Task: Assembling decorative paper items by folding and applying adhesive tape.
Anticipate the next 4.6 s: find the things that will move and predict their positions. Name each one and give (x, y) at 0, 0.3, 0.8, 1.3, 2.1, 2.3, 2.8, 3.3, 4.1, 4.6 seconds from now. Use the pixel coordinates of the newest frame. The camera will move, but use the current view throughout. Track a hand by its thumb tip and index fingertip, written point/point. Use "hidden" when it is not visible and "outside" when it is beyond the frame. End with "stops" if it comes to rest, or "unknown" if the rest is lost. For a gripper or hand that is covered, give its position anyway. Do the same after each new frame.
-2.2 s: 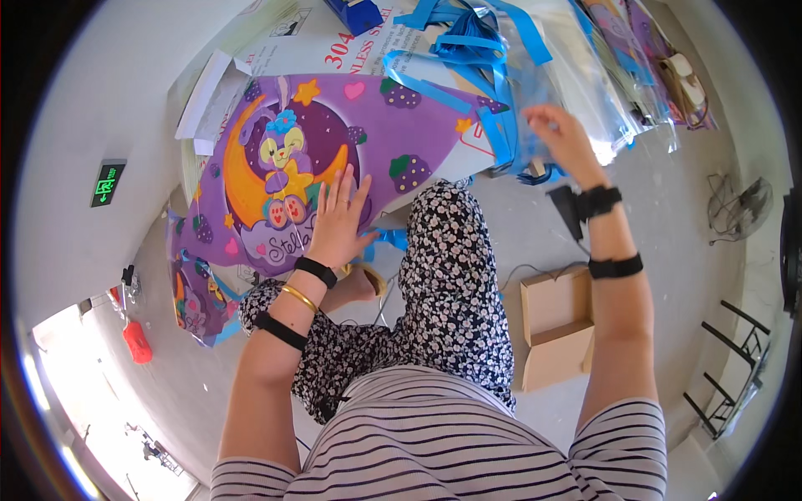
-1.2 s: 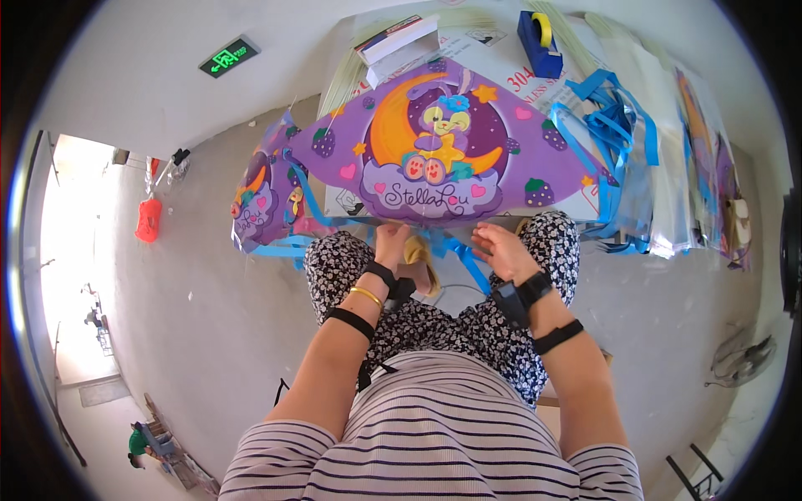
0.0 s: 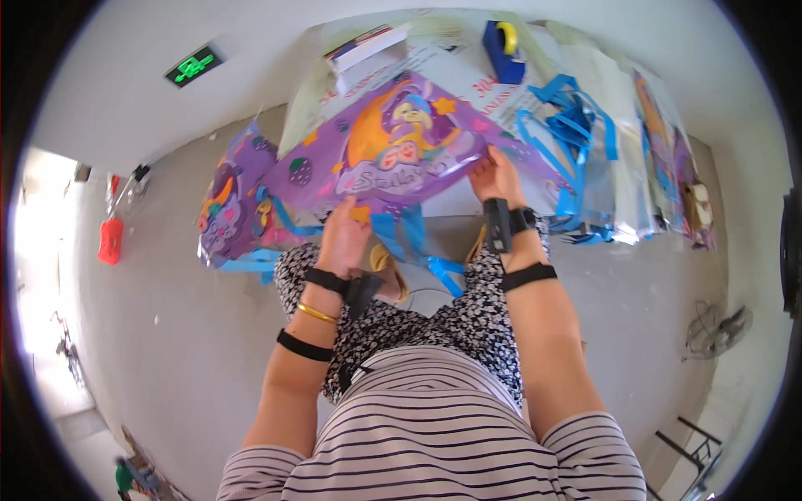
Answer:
purple cartoon kite with blue tails: (403, 144) (427, 108) (396, 85) (316, 127) (285, 193) (283, 180) (281, 182) (281, 174) (245, 208) (314, 170)
left hand: (351, 196)/(358, 195) (303, 117)/(308, 106) (208, 135)/(217, 115) (140, 133)/(160, 99) (126, 217)/(156, 176) (134, 211)/(162, 173) (152, 217)/(177, 184) (161, 216)/(185, 179) (102, 271)/(113, 218) (126, 279)/(134, 246)
right hand: (488, 145)/(482, 144) (511, 87)/(502, 85) (508, 166)/(471, 154) (507, 160)/(498, 159) (472, 110)/(473, 109) (403, 104)/(404, 107) (386, 141)/(382, 136) (377, 84)/(381, 78) (323, 101)/(317, 104) outside

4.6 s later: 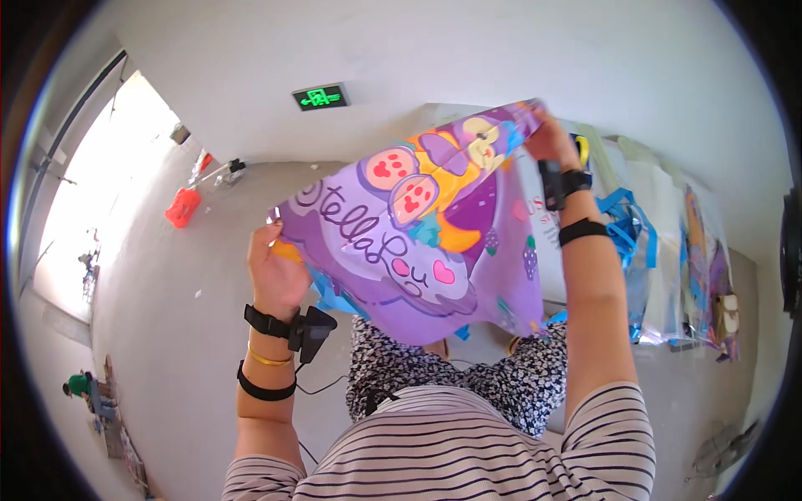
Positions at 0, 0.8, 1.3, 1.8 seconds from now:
purple cartoon kite with blue tails: (432, 219) (564, 166) (500, 196) (457, 171)
left hand: (273, 227)/(294, 209) (513, 145)/(511, 127) (494, 141)/(476, 145) (427, 99)/(413, 96)
right hand: (534, 109)/(516, 105) (574, 1)/(572, 7) (587, 136)/(583, 124) (528, 238)/(520, 224)

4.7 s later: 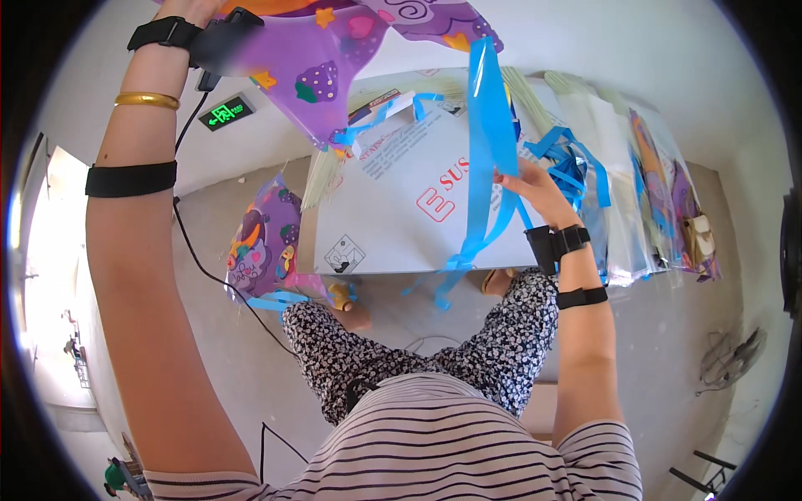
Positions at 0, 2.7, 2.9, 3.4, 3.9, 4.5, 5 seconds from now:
purple cartoon kite with blue tails: (332, 44) (435, 197) (436, 200) (427, 204) (427, 208) (419, 209) (421, 205)
left hand: outside (403, 239)/(403, 240) (406, 246)/(405, 249) (405, 248)/(407, 253) (380, 251)/(383, 255) (377, 279)/(371, 254) (382, 294)/(371, 256)

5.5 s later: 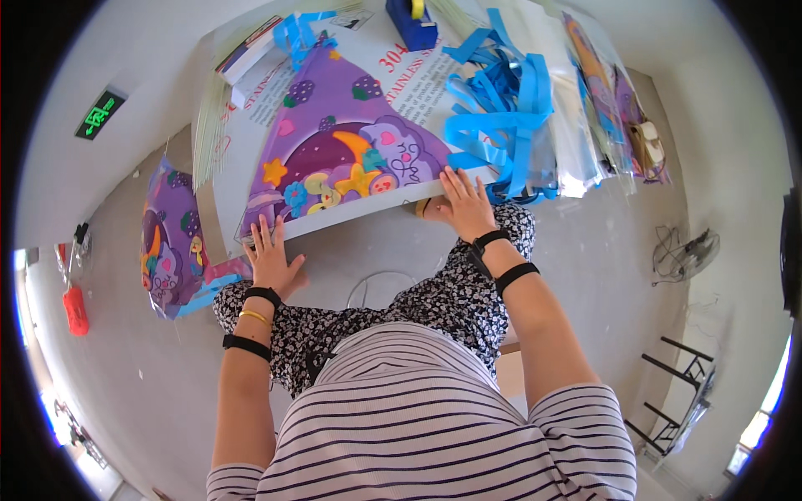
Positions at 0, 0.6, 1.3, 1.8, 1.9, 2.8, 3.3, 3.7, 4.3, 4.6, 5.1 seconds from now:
left hand: (300, 257)/(277, 215) (427, 222)/(428, 177) (436, 215)/(446, 169) stops
right hand: (440, 207)/(441, 172) (437, 206)/(441, 174) (500, 163)/(500, 143) (622, 95)/(630, 92) (638, 92)/(648, 89) (494, 159)/(520, 151) (495, 165)/(501, 166) (490, 170)/(498, 154) (512, 161)/(516, 149) (507, 168)/(503, 151) (507, 157)/(509, 140)

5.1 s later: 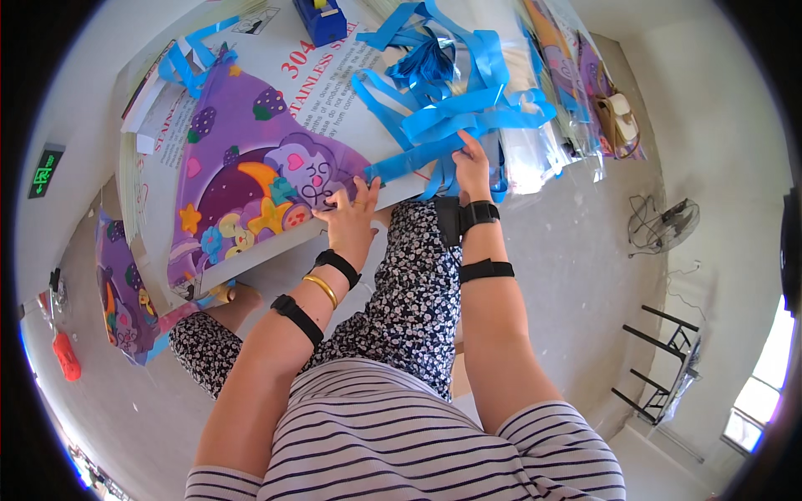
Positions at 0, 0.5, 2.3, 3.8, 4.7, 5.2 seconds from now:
purple cartoon kite with blue tails: (246, 165) (248, 164) (236, 178) (248, 171) (239, 177) (255, 181)
left hand: (370, 232)/(376, 178) (373, 232)/(380, 178) (385, 227)/(376, 195) (354, 238)/(348, 204) (341, 235)/(346, 204) (329, 230)/(336, 203)
right hand: (453, 153)/(456, 132) (478, 125)/(479, 110) (231, 207)/(222, 139) (380, 174)/(375, 138) (666, 124)/(657, 120) (721, 167)/(711, 145)

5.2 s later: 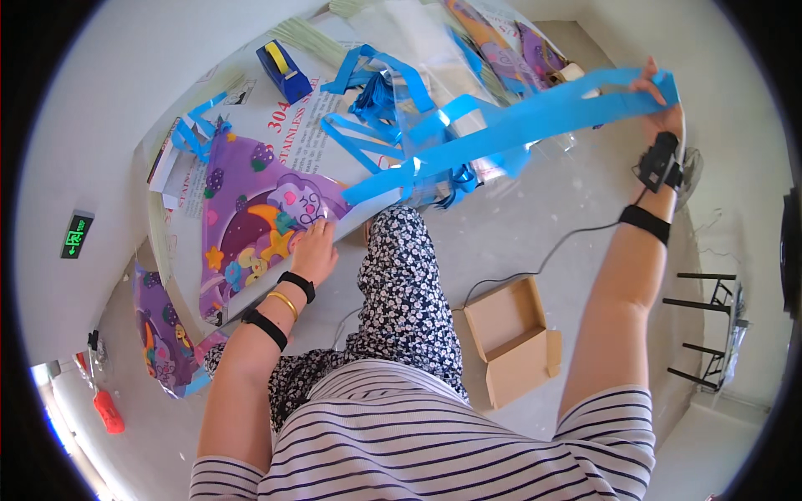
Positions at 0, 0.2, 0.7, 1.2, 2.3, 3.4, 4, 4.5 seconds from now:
purple cartoon kite with blue tails: (254, 207) (255, 209) (258, 202) (256, 200) (270, 195) (259, 205) (255, 201) (259, 196)
left hand: (331, 249)/(332, 225) (344, 243)/(345, 211) (360, 196)/(358, 180) (377, 193)/(368, 176) (394, 171)/(392, 175) (376, 187)/(369, 188) (377, 184)/(373, 178) (380, 196)/(373, 196)
right hand: (665, 75)/(647, 59) (680, 147)/(682, 138) (395, 210)/(406, 194) (483, 134)/(471, 137) (674, 149)/(694, 137) (410, 171)/(409, 156) (454, 151)/(445, 137) (546, 117)/(533, 104)

